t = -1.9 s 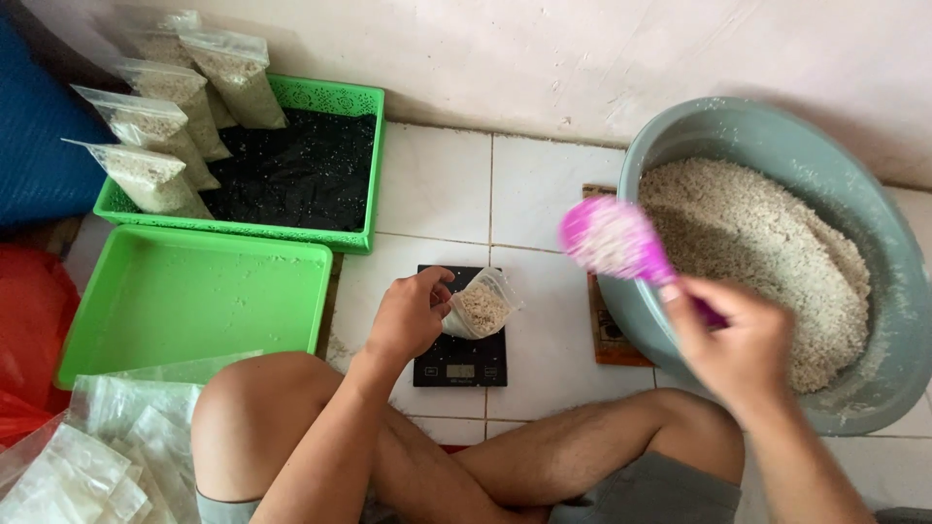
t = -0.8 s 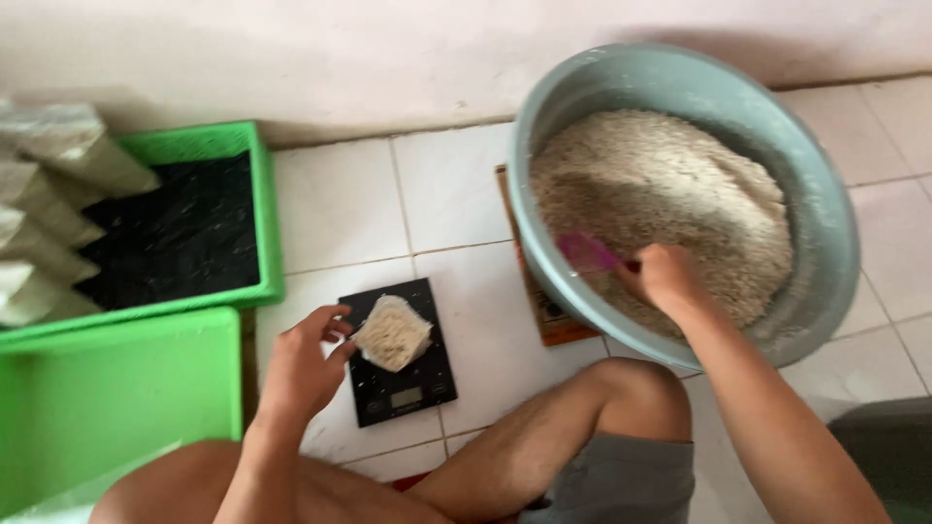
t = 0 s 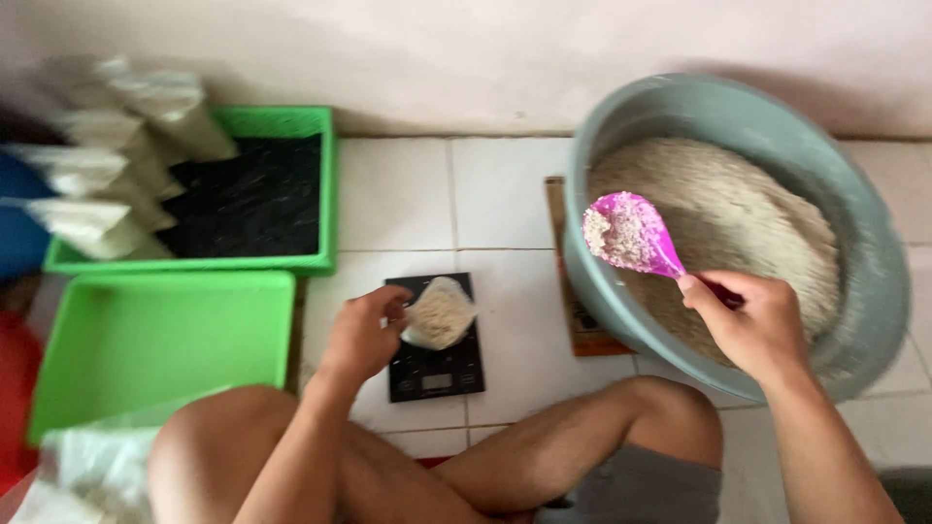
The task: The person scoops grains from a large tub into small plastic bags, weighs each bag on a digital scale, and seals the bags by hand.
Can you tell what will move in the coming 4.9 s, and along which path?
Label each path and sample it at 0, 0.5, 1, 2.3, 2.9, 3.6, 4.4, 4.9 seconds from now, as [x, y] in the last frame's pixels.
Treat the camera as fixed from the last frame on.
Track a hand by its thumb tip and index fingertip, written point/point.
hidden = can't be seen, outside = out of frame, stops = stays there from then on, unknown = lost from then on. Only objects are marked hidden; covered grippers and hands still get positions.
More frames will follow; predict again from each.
magenta plastic scoop: [655, 250] [525, 294] [709, 270] [667, 307] stops
small clear zip bag of grains: [438, 314] [439, 315] [440, 315] [445, 315] [448, 313] [463, 313] [893, 374] [877, 397]
left hand: [398, 326]/[407, 298] [406, 323]/[407, 298] [400, 321]/[408, 292] [410, 322]/[416, 291] [400, 321]/[406, 290] [425, 319]/[421, 268] [417, 308]/[399, 259] [413, 312]/[391, 264]
right hand: [686, 286]/[690, 276] [569, 309]/[564, 299] [734, 298]/[746, 297] [485, 307]/[480, 312] [488, 316]/[485, 308] [453, 358]/[466, 302] [892, 437]/[920, 384] [892, 460]/[902, 407]

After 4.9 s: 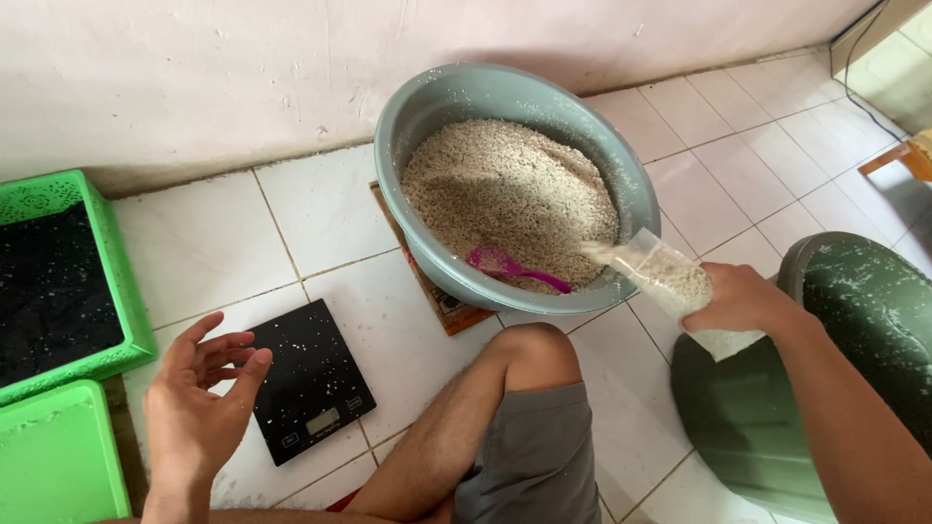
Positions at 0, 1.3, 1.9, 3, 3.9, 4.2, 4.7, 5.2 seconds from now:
small clear zip bag of grains: [676, 287] [335, 339] [318, 339] stops
left hand: [262, 361]/[219, 320] [288, 350]/[295, 341] [265, 349]/[264, 336] [253, 369]/[264, 355] [257, 366]/[272, 363] [269, 375]/[271, 362] [290, 396]/[267, 318] [308, 391]/[283, 307]
right hand: [694, 330]/[690, 288] [319, 382]/[340, 314] [366, 315]/[364, 320] [363, 326]/[356, 319] [363, 312]/[359, 321] [351, 326]/[346, 316] [349, 359]/[341, 304] [350, 353]/[341, 302]

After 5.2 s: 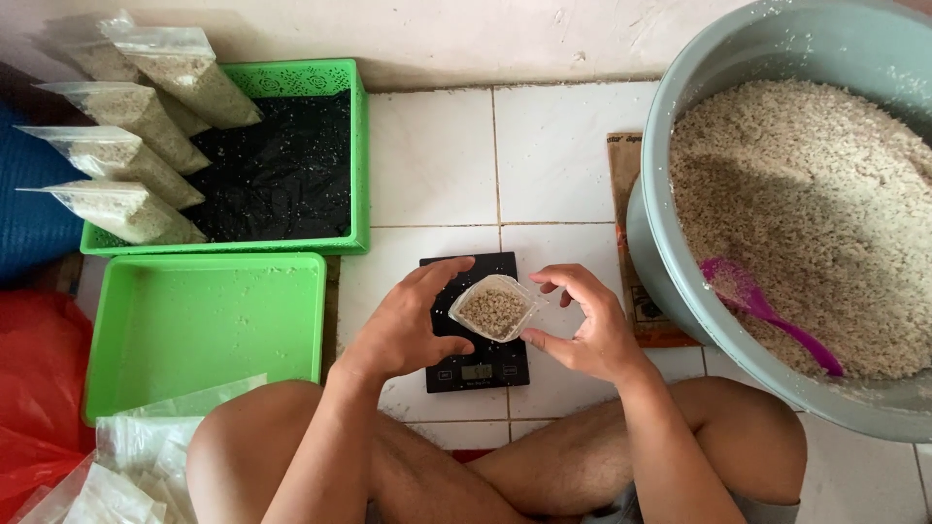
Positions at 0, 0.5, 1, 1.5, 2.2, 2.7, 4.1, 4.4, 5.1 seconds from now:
left hand: [470, 356]/[470, 261] [505, 340]/[490, 243] [501, 323]/[484, 253] [495, 319]/[478, 252] [451, 318]/[461, 266] [431, 314]/[456, 266] [485, 336]/[468, 252] [493, 325]/[469, 252] [483, 318]/[463, 253]
right hand: [520, 332]/[529, 275] [520, 312]/[532, 284] [523, 297]/[525, 291] [518, 293]/[519, 296] [517, 298]/[513, 302] [514, 312]/[514, 307] [494, 335]/[505, 276] [501, 316]/[511, 295] [509, 309]/[510, 316]

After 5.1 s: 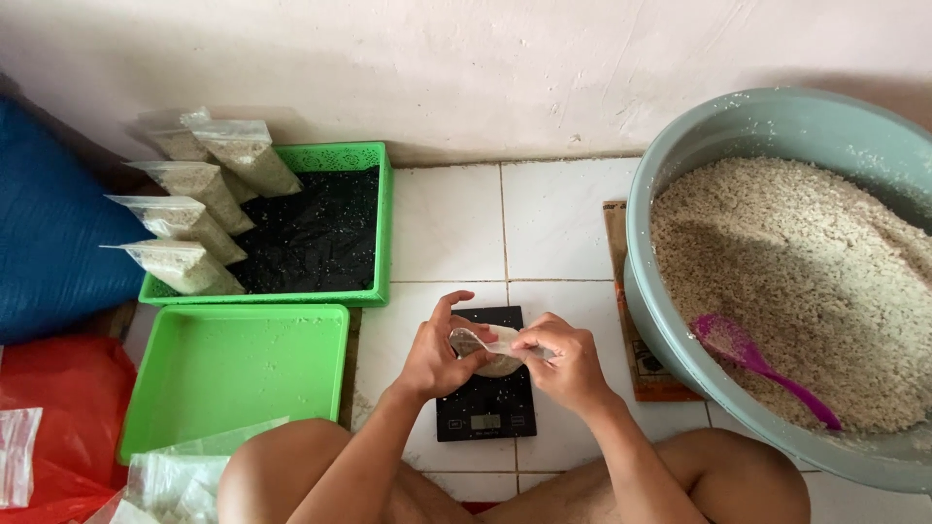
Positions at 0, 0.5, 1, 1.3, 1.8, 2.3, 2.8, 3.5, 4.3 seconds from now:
small clear zip bag of grains: [494, 349] [488, 350] [495, 349] [499, 347] [498, 356] [474, 364] [478, 359] [479, 351] [479, 351]
left hand: [490, 359]/[473, 299] [464, 360]/[458, 302] [470, 357]/[467, 311] [472, 356]/[466, 318] [471, 351]/[466, 320] [470, 345]/[461, 306] [463, 345]/[466, 307] [474, 339]/[469, 307] [471, 329]/[471, 302]
right hand: [513, 349]/[513, 354] [520, 347]/[520, 338] [525, 344]/[513, 347] [534, 339]/[528, 338] [510, 367]/[503, 324] [486, 344]/[482, 348] [482, 340]/[482, 339] [486, 342]/[484, 318] [483, 337]/[482, 313]

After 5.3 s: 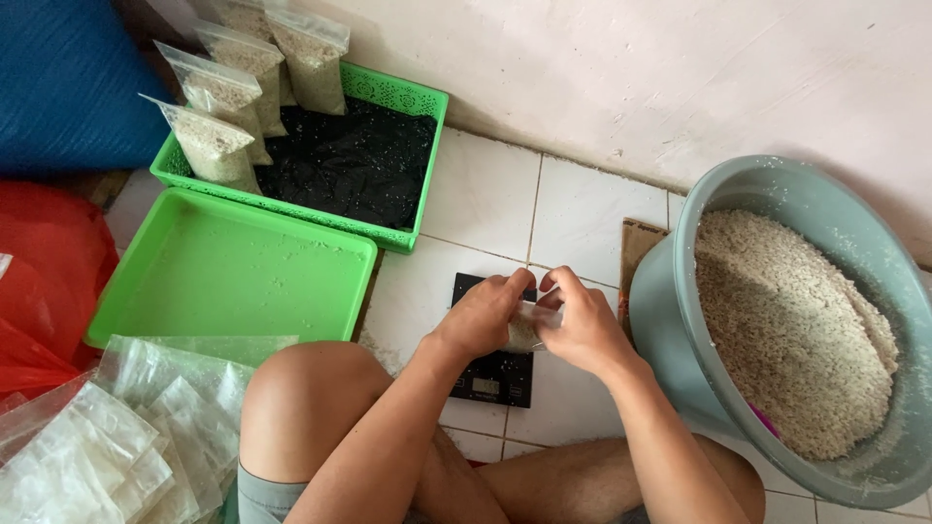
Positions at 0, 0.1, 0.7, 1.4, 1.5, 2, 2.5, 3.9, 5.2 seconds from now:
left hand: [510, 314]/[527, 287] [512, 314]/[527, 288] [512, 313]/[531, 282] [514, 320]/[532, 283] [514, 319]/[534, 278] [521, 314]/[533, 279] [521, 319]/[530, 281] [510, 310]/[522, 276] [505, 308]/[510, 276]
right hand: [536, 325]/[545, 291] [555, 334]/[547, 297] [543, 326]/[541, 315] [541, 318]/[537, 321] [542, 317]/[542, 327] [547, 324]/[545, 317] [540, 325]/[537, 318] [534, 319]/[534, 315] [519, 310]/[522, 307]

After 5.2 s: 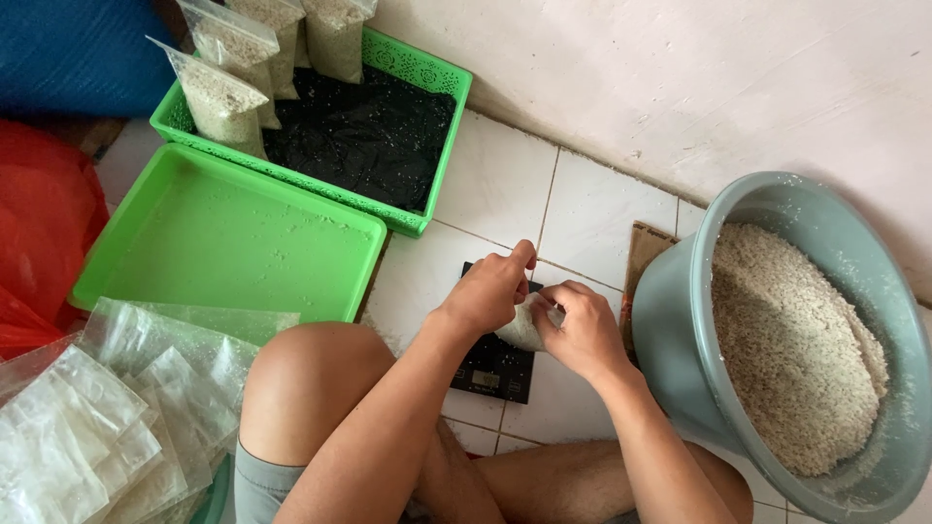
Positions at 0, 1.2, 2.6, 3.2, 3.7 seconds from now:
small clear zip bag of grains: [524, 325] [540, 325] [558, 332] [554, 328] [564, 321]
left hand: [518, 303]/[527, 270] [535, 306]/[533, 308] [540, 326]/[546, 312] [530, 314]/[532, 319] [522, 312]/[530, 318]
right hand: [533, 307]/[537, 303] [554, 320]/[580, 301] [570, 332]/[601, 319] [586, 352]/[609, 333] [595, 349]/[631, 341]

